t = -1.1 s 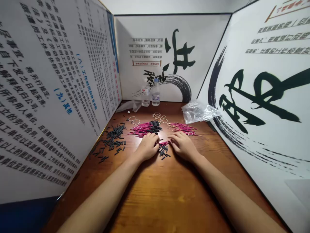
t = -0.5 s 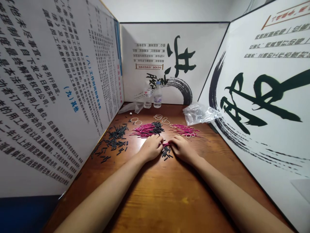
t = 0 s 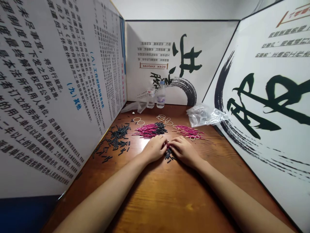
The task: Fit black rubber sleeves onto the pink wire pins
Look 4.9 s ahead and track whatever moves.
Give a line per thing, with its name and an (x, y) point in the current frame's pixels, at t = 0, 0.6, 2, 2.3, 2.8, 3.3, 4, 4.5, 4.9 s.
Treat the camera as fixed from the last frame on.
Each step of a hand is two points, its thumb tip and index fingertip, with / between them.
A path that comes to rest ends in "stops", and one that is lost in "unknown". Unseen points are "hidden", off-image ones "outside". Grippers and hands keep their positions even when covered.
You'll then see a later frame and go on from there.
left hand: (167, 145)/(167, 146) (163, 138)/(162, 136) (165, 140)/(165, 141) (165, 139)/(165, 141) (159, 132)/(161, 132) (160, 132)/(160, 133) (162, 133)/(162, 134) (160, 132)/(162, 132) (160, 149)/(163, 146)
right hand: (170, 146)/(167, 146) (173, 139)/(171, 142) (169, 143)/(167, 144) (169, 143)/(166, 143) (165, 134)/(164, 134) (166, 135)/(164, 136) (166, 135)/(165, 137) (167, 134)/(166, 137) (172, 136)/(169, 137)

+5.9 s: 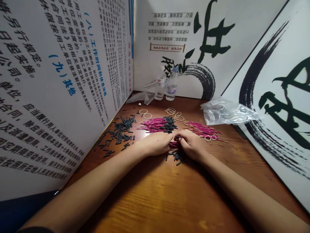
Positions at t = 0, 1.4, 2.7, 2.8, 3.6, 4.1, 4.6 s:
handful of black rubber sleeves: hidden hidden (174, 141) (174, 141) (180, 131) (177, 138) (178, 135)
left hand: (170, 145)/(172, 143) (175, 134)/(176, 134) (160, 143)/(159, 145) (161, 145)/(159, 146) (172, 140)/(170, 140) (175, 144)/(174, 140) (174, 132)/(172, 134)
right hand: (180, 138)/(176, 141) (179, 135)/(179, 140) (175, 145)/(175, 145) (176, 144)/(176, 145) (184, 134)/(184, 140) (179, 140)/(179, 141) (178, 137)/(181, 141)

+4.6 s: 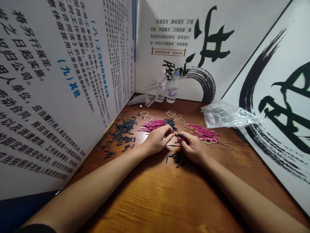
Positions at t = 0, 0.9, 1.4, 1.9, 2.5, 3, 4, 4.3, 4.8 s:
left hand: (174, 135)/(172, 136) (173, 143)/(172, 143) (172, 143)/(172, 142) (174, 137)/(170, 136) (174, 138)/(174, 140) (171, 133)/(171, 135) (147, 131)/(147, 132) (147, 130)/(147, 131) (158, 129)/(156, 128)
right hand: (179, 140)/(181, 144) (182, 137)/(180, 139) (178, 143)/(175, 144) (179, 141)/(180, 144) (178, 139)/(178, 142) (178, 139)/(181, 144) (180, 139)/(180, 144) (178, 140)/(177, 144) (180, 138)/(178, 142)

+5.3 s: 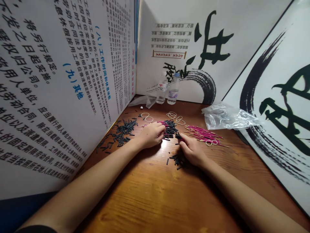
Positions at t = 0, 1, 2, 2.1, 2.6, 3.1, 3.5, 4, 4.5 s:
handful of black rubber sleeves: (178, 137) (178, 123) (187, 118) (184, 120) (177, 124) (173, 128) (173, 128) (178, 127) (185, 121)
left hand: (163, 133)/(164, 134) (166, 137)/(165, 138) (164, 127)/(164, 125) (165, 127)/(165, 124) (165, 128)/(164, 128) (165, 128)/(165, 130) (165, 127)/(165, 129) (166, 128)/(167, 130) (163, 126)/(163, 128)
right hand: (180, 141)/(181, 145) (178, 126)/(176, 123) (184, 120)/(184, 121) (180, 121)/(180, 122) (172, 127)/(172, 126) (170, 131)/(168, 129) (171, 132)/(166, 129) (173, 128)/(172, 129) (180, 121)/(179, 126)

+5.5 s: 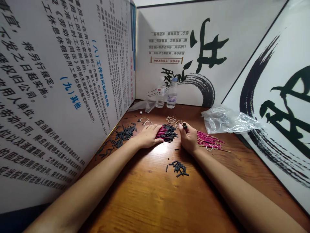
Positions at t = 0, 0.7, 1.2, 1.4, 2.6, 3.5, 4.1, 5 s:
handful of black rubber sleeves: (185, 127) (208, 128) (216, 142) (223, 143) (212, 143) (190, 151) (191, 152) (188, 155)
left hand: (164, 141)/(164, 126) (181, 153)/(182, 147) (189, 156)/(186, 153) (193, 150)/(192, 147) (194, 141)/(191, 139) (175, 150)/(174, 148) (169, 145)/(171, 144) (173, 143)/(175, 145)
right hand: (180, 125)/(183, 133) (199, 122)/(206, 134) (205, 136)/(212, 147) (211, 135)/(215, 147) (202, 137)/(204, 146) (185, 150)/(184, 151) (184, 151)/(183, 151) (184, 155)/(182, 153)

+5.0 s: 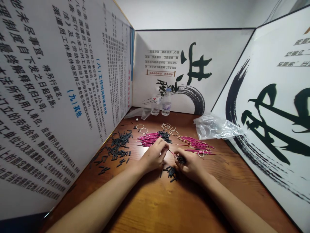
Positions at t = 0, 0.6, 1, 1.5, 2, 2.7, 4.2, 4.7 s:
handful of black rubber sleeves: (181, 160) (181, 160) (182, 158) (182, 157) (185, 155) (203, 148) (181, 158) (180, 160)
left hand: (167, 149)/(169, 151) (171, 152)/(173, 153) (166, 154)/(175, 151) (167, 160)/(176, 155) (169, 162)/(172, 163) (191, 176)/(187, 169) (167, 154)/(170, 154) (168, 154)/(169, 155)
right hand: (177, 160)/(175, 159) (176, 158)/(174, 157) (177, 154)/(175, 155) (175, 156)/(177, 158) (176, 152)/(185, 159) (194, 142)/(201, 152) (175, 158)/(175, 161) (172, 159)/(171, 162)

